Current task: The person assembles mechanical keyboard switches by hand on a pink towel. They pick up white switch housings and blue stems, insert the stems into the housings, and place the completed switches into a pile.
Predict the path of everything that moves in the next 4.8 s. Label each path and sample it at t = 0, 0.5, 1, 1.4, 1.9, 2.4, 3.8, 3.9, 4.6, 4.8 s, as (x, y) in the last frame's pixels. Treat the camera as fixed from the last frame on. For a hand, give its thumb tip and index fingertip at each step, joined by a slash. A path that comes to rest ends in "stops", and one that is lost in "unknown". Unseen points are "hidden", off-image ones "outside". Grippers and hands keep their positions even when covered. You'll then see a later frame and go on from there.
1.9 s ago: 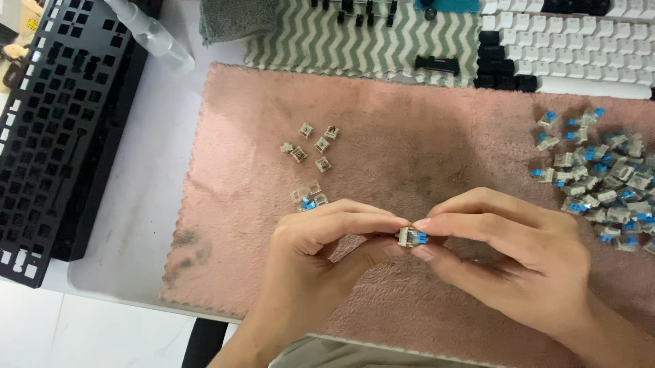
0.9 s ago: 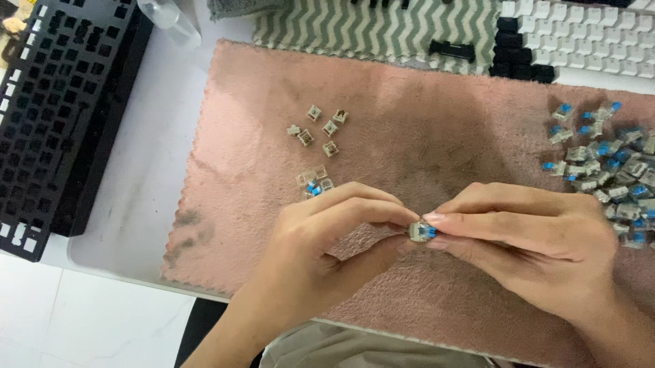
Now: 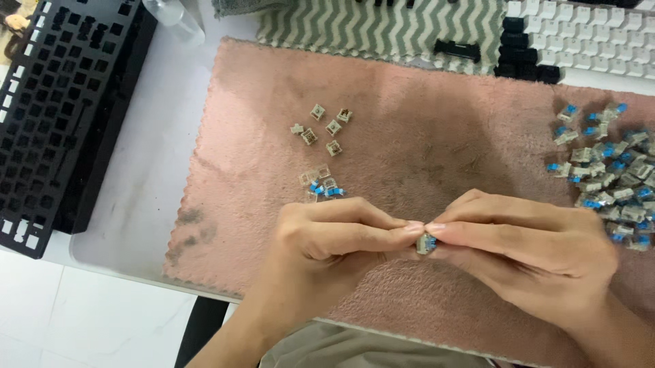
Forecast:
keyboard switch with blue stem: (427, 243) (410, 267) (403, 263) (452, 250) (464, 239) (474, 248) (571, 236) (627, 214) outside outside
left hand: (408, 250)/(419, 241) (395, 261)/(400, 272) (388, 266)/(400, 257) (447, 262)/(451, 242) (458, 255)/(456, 243) (463, 258)/(461, 255) (373, 217)/(387, 207) (305, 154)/(313, 140) (310, 147)/(319, 106) (310, 139)/(318, 108)
right hand: (433, 254)/(435, 230) (426, 275)/(409, 258) (423, 279)/(407, 256) (464, 263)/(459, 242) (483, 262)/(468, 240) (490, 265)/(493, 245) (574, 243)/(572, 233) (624, 229)/(646, 213) outside outside

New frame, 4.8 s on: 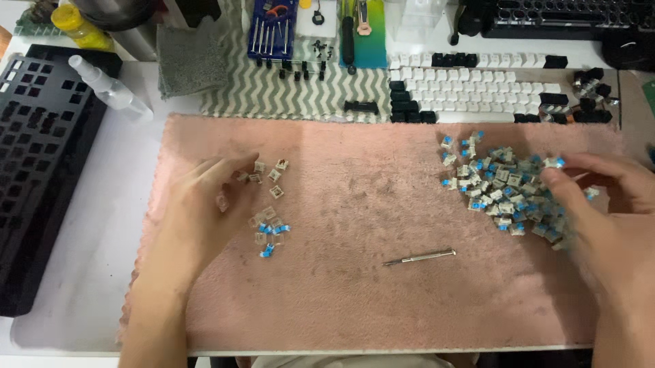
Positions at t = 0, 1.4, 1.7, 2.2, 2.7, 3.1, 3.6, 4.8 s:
white switch bottom housing: (255, 178) (326, 213) (334, 221) (347, 223) (348, 226) (326, 217) (225, 174) (304, 230)
blue switch stem: (280, 229) (280, 229) (280, 229) (280, 229) (280, 229) (280, 229) (280, 229) (347, 215)
left hand: (254, 186)/(257, 160) (322, 225)/(325, 189) (332, 231)/(331, 203) (346, 236)/(341, 199) (344, 240)/(338, 201) (321, 228)/(317, 197) (220, 185)/(215, 162) (297, 247)/(299, 212)
right hand: (553, 167)/(566, 156) (369, 203)/(363, 192) (372, 208)/(372, 200) (365, 223)/(361, 219) (358, 228)/(349, 209) (371, 210)/(364, 198) (290, 235)/(285, 217) (340, 222)/(333, 213)

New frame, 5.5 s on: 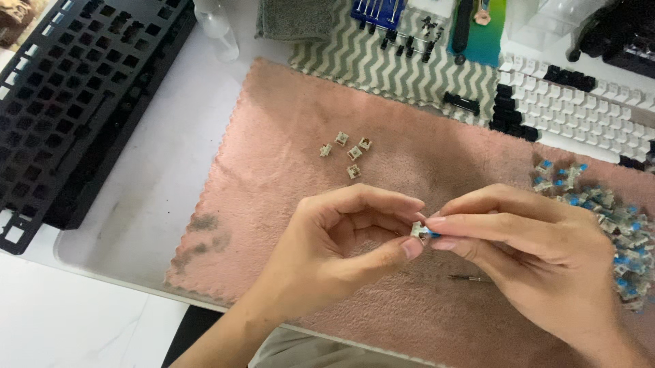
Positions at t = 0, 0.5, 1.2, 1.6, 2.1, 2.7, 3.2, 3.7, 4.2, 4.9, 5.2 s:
left hand: (417, 251)/(421, 213) (410, 238)/(416, 208) (407, 245)/(416, 221) (408, 248)/(414, 227) (403, 244)/(409, 224) (406, 242)/(415, 225) (403, 238)/(411, 224) (404, 240)/(412, 221) (406, 242)/(415, 221) (412, 247)/(419, 230) (409, 239)/(416, 232)
right hand: (440, 243)/(432, 230) (439, 233)/(430, 224) (431, 231)/(427, 223) (431, 231)/(431, 227) (427, 227)/(432, 221) (430, 232)/(432, 227) (421, 233)/(432, 224) (427, 230)/(430, 222) (433, 233)/(431, 223) (434, 243)/(435, 234) (432, 245)/(438, 235)

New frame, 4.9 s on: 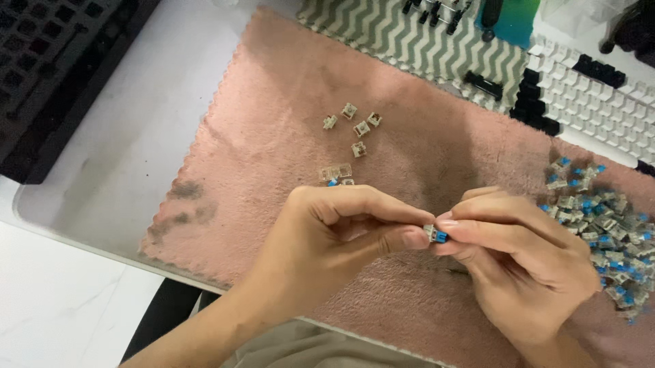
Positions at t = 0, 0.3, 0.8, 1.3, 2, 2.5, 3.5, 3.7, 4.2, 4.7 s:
white switch bottom housing: (430, 233) (427, 232) (428, 225) (429, 224) (330, 240) (292, 221) (304, 175) (316, 172) (414, 177) (487, 184)
blue switch stem: (440, 236) (437, 237) (437, 230) (437, 227) (349, 224) (295, 222) (303, 176) (316, 173) (413, 179) (490, 187)
clear switch top housing: hidden hidden hidden hidden (345, 204) (345, 204) (345, 204) (346, 202) (469, 210) (495, 222)
left hand: (424, 243)/(434, 224) (421, 234)/(428, 226) (422, 230)/(427, 219) (422, 235)/(432, 214) (334, 253)/(339, 236) (291, 239)/(304, 209) (299, 187)/(311, 161) (313, 184)/(317, 155) (410, 197)/(415, 167) (484, 204)/(497, 175)
right hand: (443, 238)/(447, 228) (440, 239)/(449, 230) (439, 234)/(444, 222) (440, 235)/(446, 223) (405, 221)/(387, 201) (386, 176)/(372, 160) (388, 202)/(379, 186) (352, 220)/(343, 203) (500, 217)/(475, 184) (529, 221)/(501, 213)

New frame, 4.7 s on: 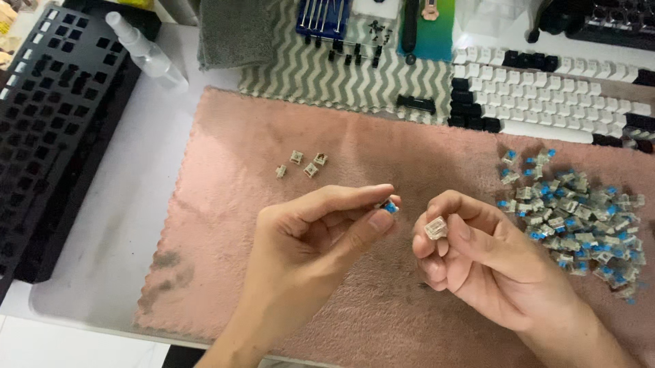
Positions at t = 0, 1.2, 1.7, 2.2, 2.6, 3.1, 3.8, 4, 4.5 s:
white switch bottom housing: (387, 205) (377, 217) (388, 231) (391, 235) (394, 239) (397, 241) (385, 238) stops
blue switch stem: (390, 208) (382, 220) (392, 232) (396, 235) (399, 238) (404, 240) (399, 235) (401, 235) (398, 242)
clear switch top housing: (436, 229) (413, 231) (408, 237) (409, 239) (414, 241) (419, 241) (406, 234) (408, 234) (405, 240)
left hand: (387, 223)/(395, 195) (381, 229)/(381, 209) (373, 239)/(392, 223) (376, 257)/(395, 226) (380, 243)/(395, 228) (390, 250)/(399, 230) (380, 241)/(385, 213) (380, 244)/(387, 216) (385, 253)/(381, 207)
right hand: (453, 225)/(430, 222) (415, 240)/(411, 223) (409, 247)/(412, 228) (404, 248)/(410, 232) (410, 246)/(417, 230) (418, 248)/(420, 231) (410, 244)/(411, 229) (413, 248)/(412, 229) (407, 251)/(410, 235)

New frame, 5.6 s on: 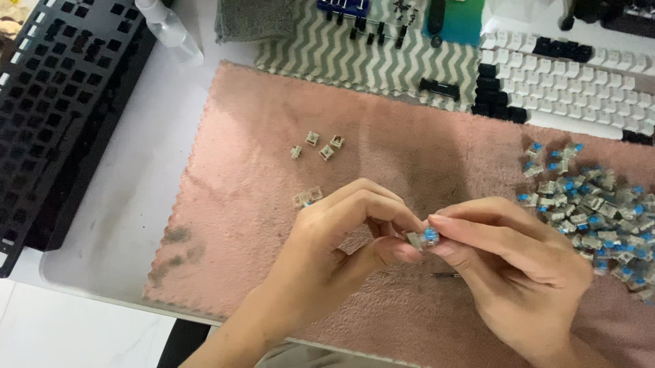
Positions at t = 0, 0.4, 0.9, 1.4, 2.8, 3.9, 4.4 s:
blue switch stem: (431, 235) (422, 238) (422, 239) (421, 240) (426, 244) (427, 256) (420, 252)
clear switch top housing: (429, 238) (421, 241) (421, 242) (420, 243) (422, 244) (421, 254) (414, 251)
left hand: (416, 247)/(416, 231) (410, 247)/(409, 228) (408, 248)/(406, 231) (408, 247)/(408, 232) (404, 248)/(420, 221) (402, 252)/(415, 238) (398, 252)/(410, 236)
right hand: (434, 243)/(436, 226) (431, 246)/(426, 230) (431, 246)/(425, 230) (431, 245)/(428, 230) (426, 250)/(431, 237) (431, 265)/(435, 252) (418, 270)/(426, 247)

